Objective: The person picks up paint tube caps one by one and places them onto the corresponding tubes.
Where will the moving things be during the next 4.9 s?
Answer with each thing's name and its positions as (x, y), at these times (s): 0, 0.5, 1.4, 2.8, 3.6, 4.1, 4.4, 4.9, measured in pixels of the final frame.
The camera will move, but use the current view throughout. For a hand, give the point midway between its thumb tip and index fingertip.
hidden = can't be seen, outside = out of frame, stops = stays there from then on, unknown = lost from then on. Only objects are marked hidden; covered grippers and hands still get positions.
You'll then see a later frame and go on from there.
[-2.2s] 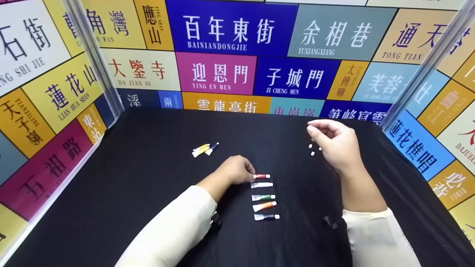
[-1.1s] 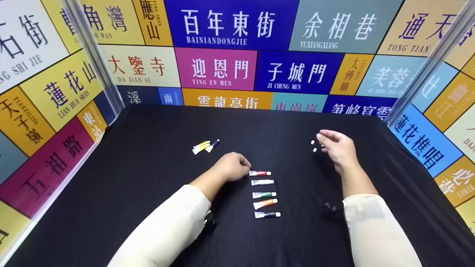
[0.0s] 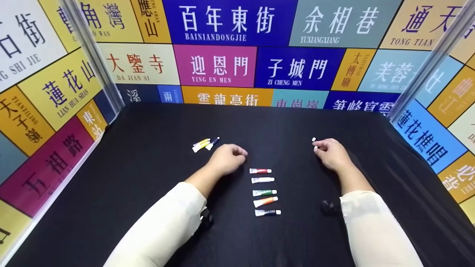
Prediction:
lemon yellow paint tube: (201, 146) (201, 146) (204, 145) (206, 141) (222, 138) (228, 137) (231, 137) (238, 137)
small white tube cap: (315, 148) (315, 146) (315, 145) (314, 141) (308, 136) (305, 128) (304, 126) (301, 124)
left hand: (249, 154) (234, 142) (206, 140) (212, 140) (229, 136) (236, 136) (239, 135) (246, 134)
right hand: (319, 144) (319, 143) (318, 143) (318, 139) (311, 132) (309, 125) (308, 121) (306, 120)

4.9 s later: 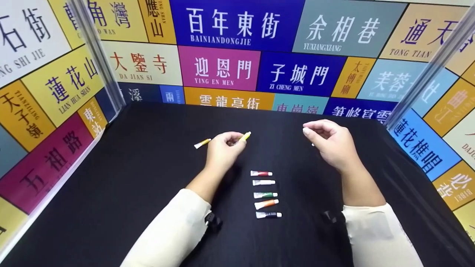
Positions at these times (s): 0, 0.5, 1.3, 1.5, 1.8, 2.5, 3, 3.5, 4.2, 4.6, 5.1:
lemon yellow paint tube: (243, 139) (249, 138) (259, 139) (264, 141) (271, 143) (283, 153) stops
small white tube cap: (304, 128) (300, 131) (297, 137) (298, 139) (303, 141) (307, 146) (304, 148) (300, 151) (302, 152) (298, 148) (299, 150)
left hand: (249, 136) (254, 136) (266, 137) (270, 139) (277, 142) (288, 152) stops
right hand: (309, 125) (305, 128) (302, 136) (302, 139) (306, 140) (310, 145) (307, 147) stops

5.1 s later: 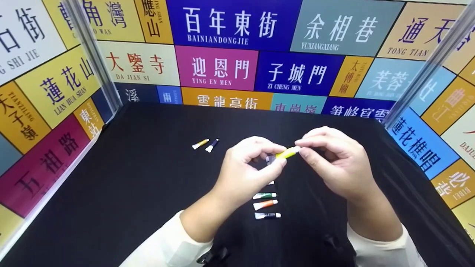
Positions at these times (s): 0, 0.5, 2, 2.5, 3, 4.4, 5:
lemon yellow paint tube: (283, 155) (285, 156) (283, 149) (276, 143) (258, 147) (255, 167) (255, 167)
small white tube cap: (298, 149) (300, 150) (296, 143) (290, 137) (268, 143) (264, 167) (264, 167)
left hand: (289, 154) (290, 154) (286, 149) (276, 142) (257, 146) (253, 164) (253, 163)
right hand: (303, 146) (305, 143) (300, 142) (300, 134) (307, 125) (333, 134) (329, 140)

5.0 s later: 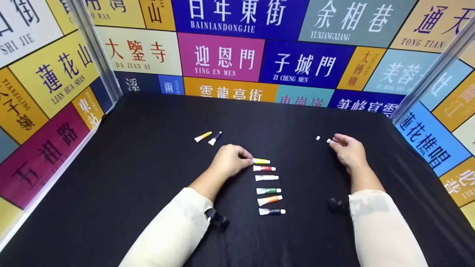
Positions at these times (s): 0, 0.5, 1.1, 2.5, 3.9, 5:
ochre yellow paint tube: (203, 136) (203, 136) (203, 136) (205, 135) (216, 122) (250, 113)
small white tube cap: (329, 141) (328, 141) (328, 141) (327, 134) (319, 119) (310, 111)
left hand: (257, 157) (257, 157) (257, 155) (210, 129) (221, 120) (251, 112)
right hand: (336, 135) (331, 136) (331, 136) (330, 129) (322, 115) (315, 108)

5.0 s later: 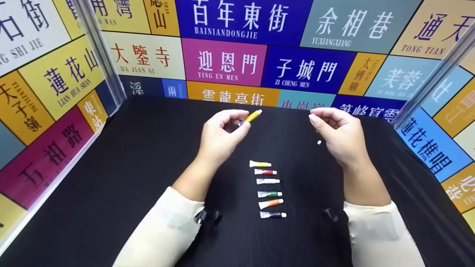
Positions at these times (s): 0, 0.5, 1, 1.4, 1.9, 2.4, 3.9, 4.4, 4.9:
ochre yellow paint tube: (252, 117) (262, 121) (269, 124) (277, 130) (284, 136) (286, 138) stops
small white tube cap: (311, 116) (312, 116) (312, 119) (312, 123) (309, 130) (304, 133) stops
left hand: (253, 116) (264, 120) (270, 123) (278, 129) (283, 135) (285, 137) (290, 140) stops
right hand: (316, 112) (317, 113) (318, 117) (319, 121) (315, 129) (310, 133) (313, 134) (311, 130) (309, 135)

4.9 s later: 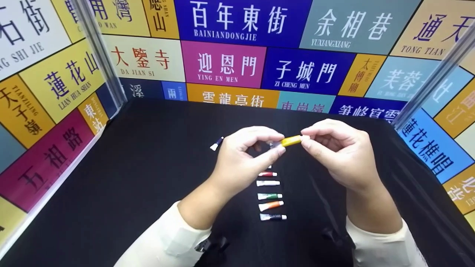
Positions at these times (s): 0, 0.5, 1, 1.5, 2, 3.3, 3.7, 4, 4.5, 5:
small white tube cap: (305, 138) (304, 139) (304, 135) (299, 140) (298, 142) (296, 141) (296, 139) (296, 137) stops
right hand: (308, 137) (308, 135) (310, 133) (303, 139) (302, 140) (301, 140) (302, 134) (301, 135) stops

